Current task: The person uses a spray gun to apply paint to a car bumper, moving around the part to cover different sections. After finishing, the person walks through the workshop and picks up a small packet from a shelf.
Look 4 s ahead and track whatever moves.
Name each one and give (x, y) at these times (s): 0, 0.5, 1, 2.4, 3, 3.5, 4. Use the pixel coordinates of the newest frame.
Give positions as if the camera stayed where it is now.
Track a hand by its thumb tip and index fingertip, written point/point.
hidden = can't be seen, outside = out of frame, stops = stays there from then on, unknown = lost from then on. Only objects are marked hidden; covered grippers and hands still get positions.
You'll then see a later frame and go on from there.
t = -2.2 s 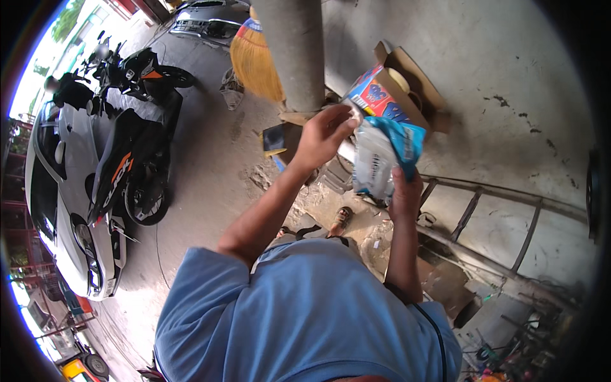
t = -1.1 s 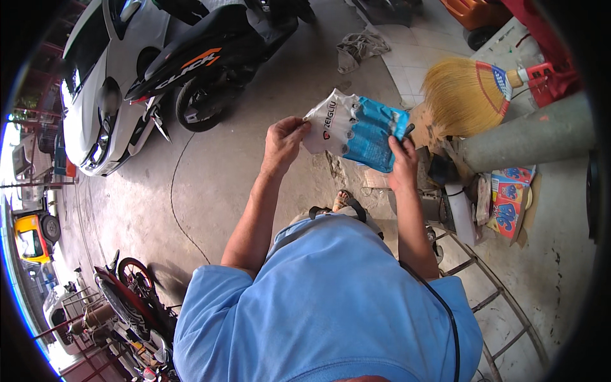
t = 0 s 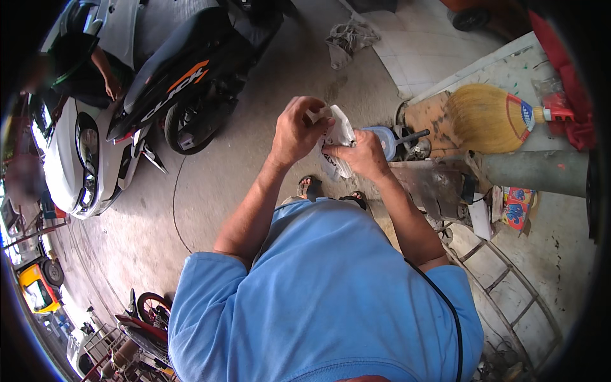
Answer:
blue and white plastic mask packet: (336, 141) (349, 149) (377, 158) (367, 157) (427, 184) (412, 207) (397, 213)
left hand: (334, 123)/(320, 113) (321, 133)/(321, 128) (353, 159)/(353, 160) (351, 161)/(356, 160) (426, 169)/(424, 163) (399, 179)/(403, 188) (398, 195)/(405, 187)
right hand: (327, 150)/(336, 142) (353, 128)/(369, 138) (356, 139)/(366, 147) (384, 170)/(382, 160) (421, 199)/(423, 191) (415, 216)/(420, 210) (399, 221)/(409, 215)

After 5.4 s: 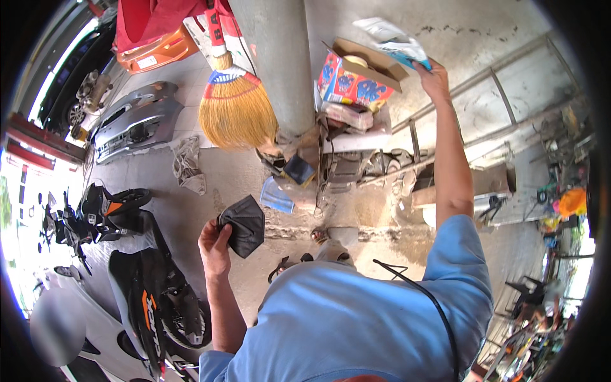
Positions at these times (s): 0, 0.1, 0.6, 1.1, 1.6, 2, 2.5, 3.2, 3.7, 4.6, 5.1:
blue and white plastic mask packet: (393, 44) (372, 39) (386, 52) hidden hidden hidden hidden hidden hidden hidden hidden
black face mask with white lining: (243, 226) (247, 227) (199, 225) (160, 182) (144, 130) (141, 90) (167, 28) outside outside outside outside
left hand: (228, 226)/(226, 222) (233, 226)/(231, 221) (188, 235)/(190, 236) (160, 178)/(158, 185) (137, 131)/(135, 136) (133, 92)/(132, 95) (154, 37)/(151, 31) outside outside outside outside
right hand: (413, 63)/(414, 58) (394, 55)/(395, 49) (399, 66)/(394, 63) (254, 162)/(253, 158) (149, 126)/(152, 129) (146, 84)/(149, 84) (171, 34)/(174, 33) outside outside outside outside

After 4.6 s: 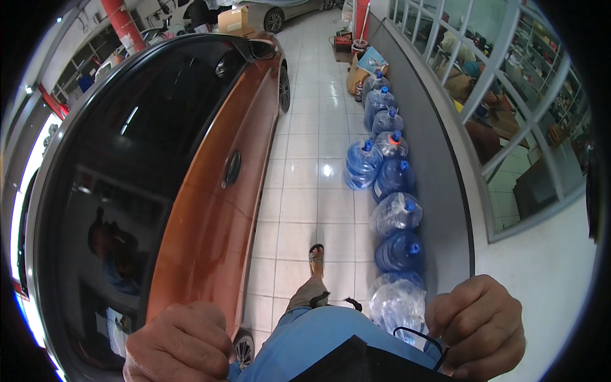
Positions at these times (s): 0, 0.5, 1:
black face mask with white lining: (355, 363) (332, 29) (335, 11)
left hand: outside (240, 3)/(240, 7) unknown
right hand: outside/(464, 370) (402, 20)/(406, 30) outside

